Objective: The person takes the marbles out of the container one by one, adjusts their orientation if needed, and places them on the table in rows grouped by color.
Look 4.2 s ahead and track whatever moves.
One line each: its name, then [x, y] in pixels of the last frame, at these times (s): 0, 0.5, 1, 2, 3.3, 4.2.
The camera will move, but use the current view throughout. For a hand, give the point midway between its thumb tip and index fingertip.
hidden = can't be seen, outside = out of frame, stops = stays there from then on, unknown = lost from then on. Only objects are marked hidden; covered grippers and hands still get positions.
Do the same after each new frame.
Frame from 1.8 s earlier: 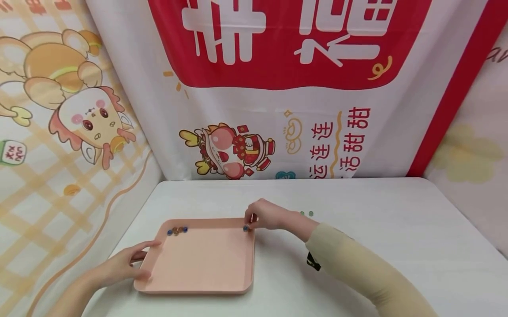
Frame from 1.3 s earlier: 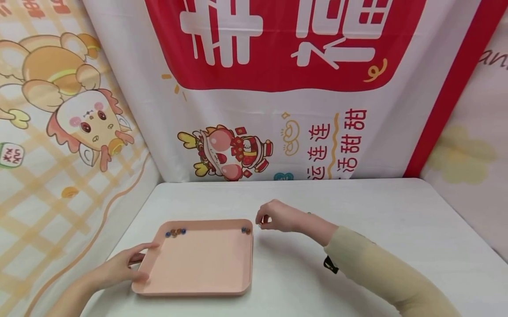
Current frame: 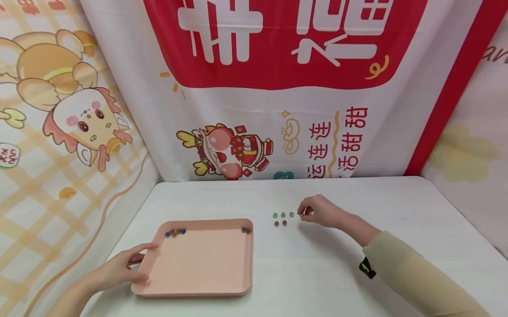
right hand: [295, 217] [292, 219] [288, 224] [277, 214] [238, 234] [239, 234]

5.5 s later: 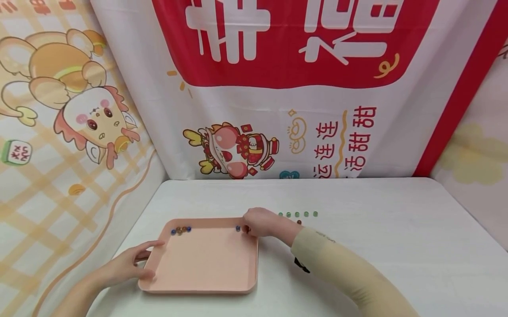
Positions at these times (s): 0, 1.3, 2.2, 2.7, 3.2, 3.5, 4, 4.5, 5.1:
brown glass marble: [247, 231] [259, 221] [300, 215] [312, 216] [307, 219] stops
right hand: [242, 233] [254, 222] [294, 216] [306, 216] [303, 218] [302, 221] [303, 222] [302, 220] [270, 207]

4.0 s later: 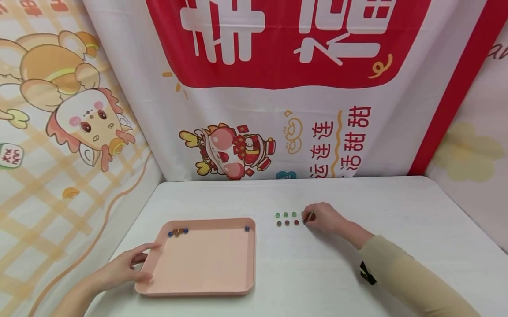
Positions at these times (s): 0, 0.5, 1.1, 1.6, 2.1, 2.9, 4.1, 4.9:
right hand: [300, 222] [299, 220] [267, 207] [233, 214] [205, 227] [184, 234] [172, 239] [182, 239]

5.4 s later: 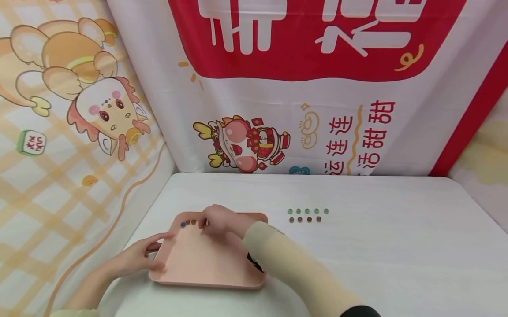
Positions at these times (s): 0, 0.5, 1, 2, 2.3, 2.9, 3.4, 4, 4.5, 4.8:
pale amber glass marble: hidden hidden [222, 217] [276, 212] [293, 212] [319, 213] [332, 216] stops
right hand: [199, 228] [206, 221] [220, 219] [270, 212] [287, 213] [313, 212] [325, 215] stops

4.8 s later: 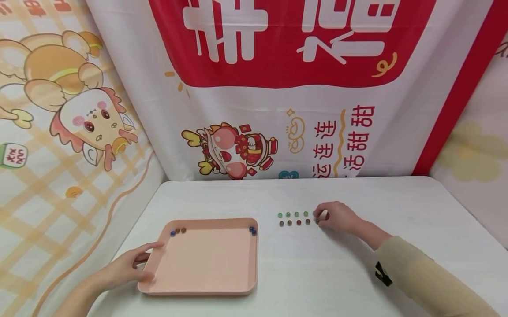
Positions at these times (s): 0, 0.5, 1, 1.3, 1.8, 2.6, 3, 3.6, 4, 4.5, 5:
amber glass marble: [183, 230] [183, 230] [183, 230] [183, 230] [183, 230] [183, 230] [183, 230] [183, 230] [183, 231] [186, 233] [193, 238]
right hand: [312, 220] [298, 208] [271, 205] [256, 205] [223, 213] [195, 225] [189, 230] [184, 233] [179, 235] [183, 236] [192, 238]

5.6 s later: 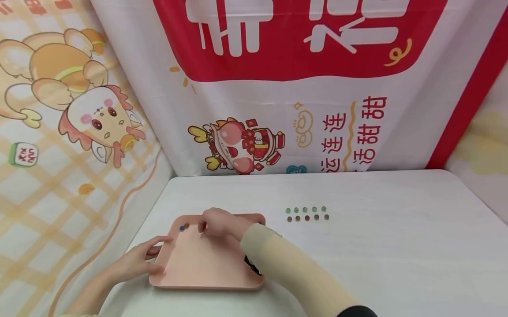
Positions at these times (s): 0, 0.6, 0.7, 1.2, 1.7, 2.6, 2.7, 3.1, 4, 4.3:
amber glass marble: [202, 232] [211, 220] [213, 219] [235, 214] [271, 208] [327, 211] [333, 209] [340, 212] [338, 218] [338, 218]
right hand: [199, 232] [209, 221] [212, 219] [233, 217] [265, 210] [322, 212] [327, 210] [335, 213] stops

